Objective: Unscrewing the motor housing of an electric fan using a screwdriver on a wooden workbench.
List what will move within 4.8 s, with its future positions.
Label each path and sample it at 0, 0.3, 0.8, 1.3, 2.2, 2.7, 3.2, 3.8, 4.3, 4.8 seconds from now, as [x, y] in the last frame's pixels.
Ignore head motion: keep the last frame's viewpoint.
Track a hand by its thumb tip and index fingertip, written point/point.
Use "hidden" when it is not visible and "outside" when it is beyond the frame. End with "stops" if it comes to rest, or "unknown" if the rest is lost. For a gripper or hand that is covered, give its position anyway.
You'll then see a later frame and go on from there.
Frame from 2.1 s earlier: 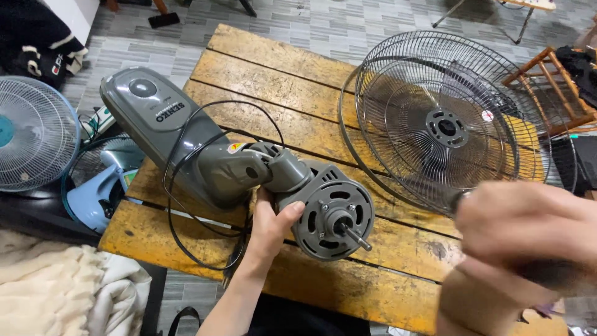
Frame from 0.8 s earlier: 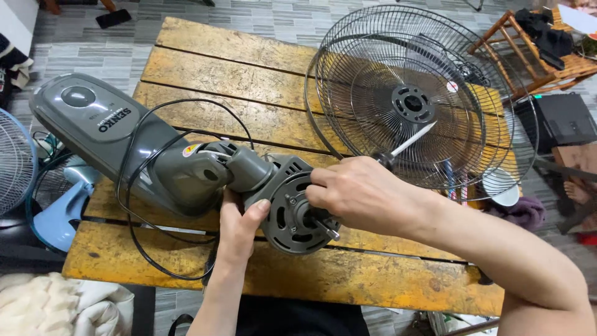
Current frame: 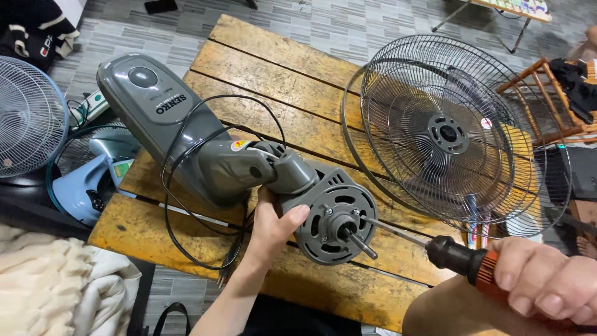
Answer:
orange and black screwdriver: [457, 258] [456, 260] [445, 258] [436, 264] [445, 247] [444, 250] [440, 237] [472, 248] [509, 297] [594, 265]
small silver screw: [355, 214] [355, 214] [357, 214] [357, 211] [359, 213] [364, 212] [363, 212] [371, 214] [415, 256] [482, 213]
left hand: [303, 207]/[289, 179] [304, 208]/[289, 180] [304, 208]/[290, 179] [305, 208]/[289, 178] [303, 208]/[288, 178] [304, 206]/[290, 176] [304, 207]/[289, 177] [303, 209]/[289, 177] [298, 205]/[287, 173] [293, 200]/[275, 169]
right hand: [583, 312]/[553, 309] [576, 321]/[548, 322] [555, 321]/[538, 323] [512, 328]/[513, 282] [475, 283]/[578, 255] outside/[561, 289] outside/[554, 275] outside/[593, 296] outside outside

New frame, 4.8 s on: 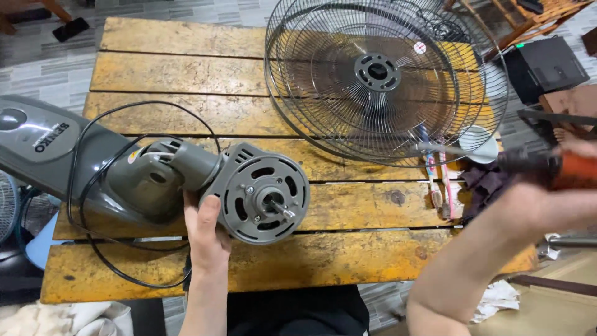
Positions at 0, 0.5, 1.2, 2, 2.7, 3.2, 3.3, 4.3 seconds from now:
grey Senko fan body with motor and cord: [140, 179] [144, 169] [151, 171] [149, 174] [151, 159] [151, 160] [150, 160] [151, 144]
orange and black screwdriver: [527, 164] [536, 122] [477, 232] [464, 233] [454, 227] [444, 222] [440, 220] [431, 209]
small silver screw: [419, 147] [433, 109] [408, 211] [399, 209] [392, 206] [377, 206] [374, 204] [349, 216]
left hand: [211, 200]/[195, 172] [217, 191]/[202, 170] [220, 193]/[213, 156] [218, 199]/[209, 164] [220, 164]/[216, 142] [218, 174]/[202, 157] [219, 177]/[195, 166] [294, 251]/[300, 238]
right hand: outside/[589, 159] outside [564, 253]/[536, 242] [545, 260]/[516, 243] [528, 248]/[501, 240] [519, 239]/[496, 227] [517, 235]/[493, 222] [507, 192]/[489, 191]

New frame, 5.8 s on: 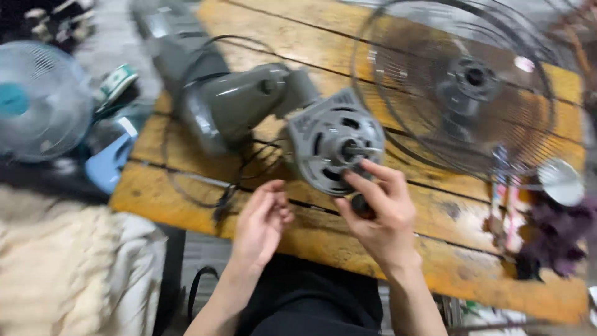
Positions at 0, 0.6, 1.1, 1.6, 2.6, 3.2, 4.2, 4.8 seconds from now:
grey Senko fan body with motor and cord: [238, 101] [265, 94] [285, 98] [289, 99] [279, 98] [278, 93] [268, 91] [278, 91]
orange and black screwdriver: [364, 206] [381, 197] [515, 239] outside hidden [484, 255] [457, 129] [476, 213]
purple cloth: [558, 235] [558, 235] [558, 235] [575, 235] hidden [402, 224] [414, 211] [414, 211]
left hand: [271, 194]/[278, 183] [329, 228]/[340, 221] [379, 117]/[395, 91] [379, 118]/[392, 88] [372, 120]/[380, 91] [377, 121]/[388, 89] [372, 115]/[336, 59] [393, 172]/[391, 135]
right hand: [340, 197]/[349, 177] [360, 192]/[364, 174] [499, 225]/[502, 228] [592, 246]/[590, 236] unknown

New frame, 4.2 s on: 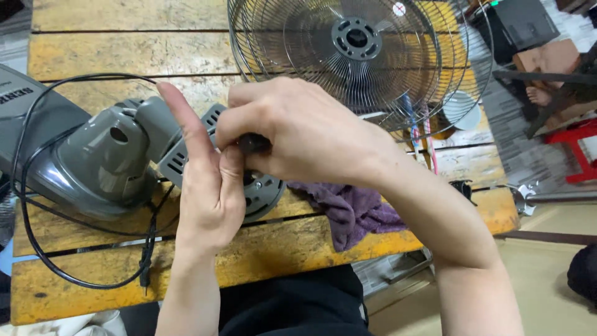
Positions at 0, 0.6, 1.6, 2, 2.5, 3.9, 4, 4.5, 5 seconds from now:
grey Senko fan body with motor and cord: [104, 154] [96, 163] [95, 160] [90, 162] [108, 155] [84, 164] [79, 167] [87, 163] [83, 165]
orange and black screwdriver: [322, 126] [387, 183] [382, 178] [387, 187] [375, 181] [421, 206] [425, 208] [348, 214] [348, 200]
purple cloth: [354, 210] [354, 210] [354, 210] [354, 210] [342, 192] stops
left hand: [232, 141]/[162, 93] [269, 202]/[266, 151] [256, 182]/[236, 165] [257, 180]/[235, 166] [259, 180]/[232, 168] [257, 188]/[229, 164] [252, 193]/[225, 165] [272, 207]/[227, 164] [269, 211]/[216, 175]
right hand: [244, 153]/[227, 151] [361, 184]/[357, 185] [362, 178]/[361, 175] [371, 186]/[366, 179] [367, 178]/[364, 174] unknown

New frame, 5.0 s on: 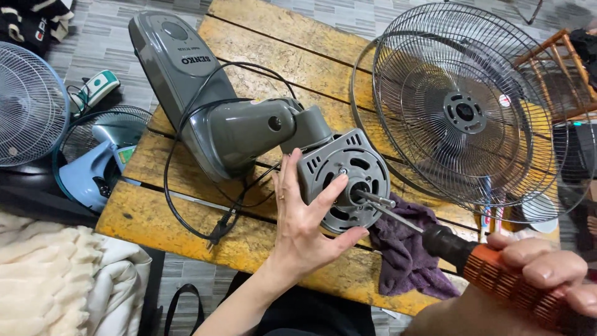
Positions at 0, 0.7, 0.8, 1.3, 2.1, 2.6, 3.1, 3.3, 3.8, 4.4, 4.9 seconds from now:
orange and black screwdriver: [450, 246] [450, 254] [446, 253] [433, 248] [411, 245] [414, 253] [416, 252] [414, 247] [410, 242] [417, 239] [427, 239]
left hand: [365, 226]/[344, 178] [366, 225]/[334, 179] [365, 226]/[333, 180] [365, 225]/[333, 180] [363, 227]/[329, 191] stops
right hand: [574, 320]/[571, 300] [565, 316]/[555, 310] [558, 311]/[548, 309] [549, 318]/[544, 306] [525, 308]/[493, 303] [483, 283]/[469, 284] [492, 311]/[484, 309] [518, 318]/[494, 312] [492, 310]/[487, 309] [541, 313]/[501, 324] [579, 326]/[520, 297]

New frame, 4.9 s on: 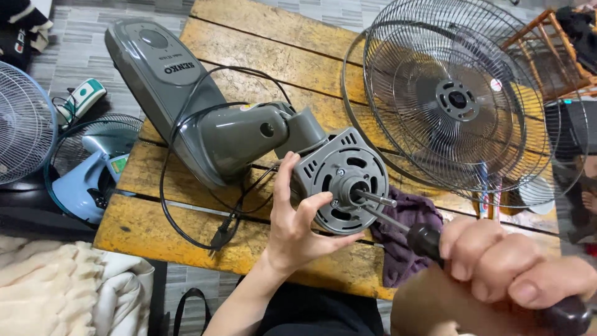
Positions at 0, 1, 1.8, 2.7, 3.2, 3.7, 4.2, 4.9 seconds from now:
orange and black screwdriver: [427, 241] [421, 232] [416, 231] [421, 255] [426, 243] [425, 228] [426, 233] [455, 251]
right hand: [584, 326]/[523, 296] [572, 278]/[527, 296] outside/[489, 251] outside/[508, 331] outside/[518, 289] [567, 313]/[531, 254] [538, 315]/[480, 267] [578, 329]/[537, 293]

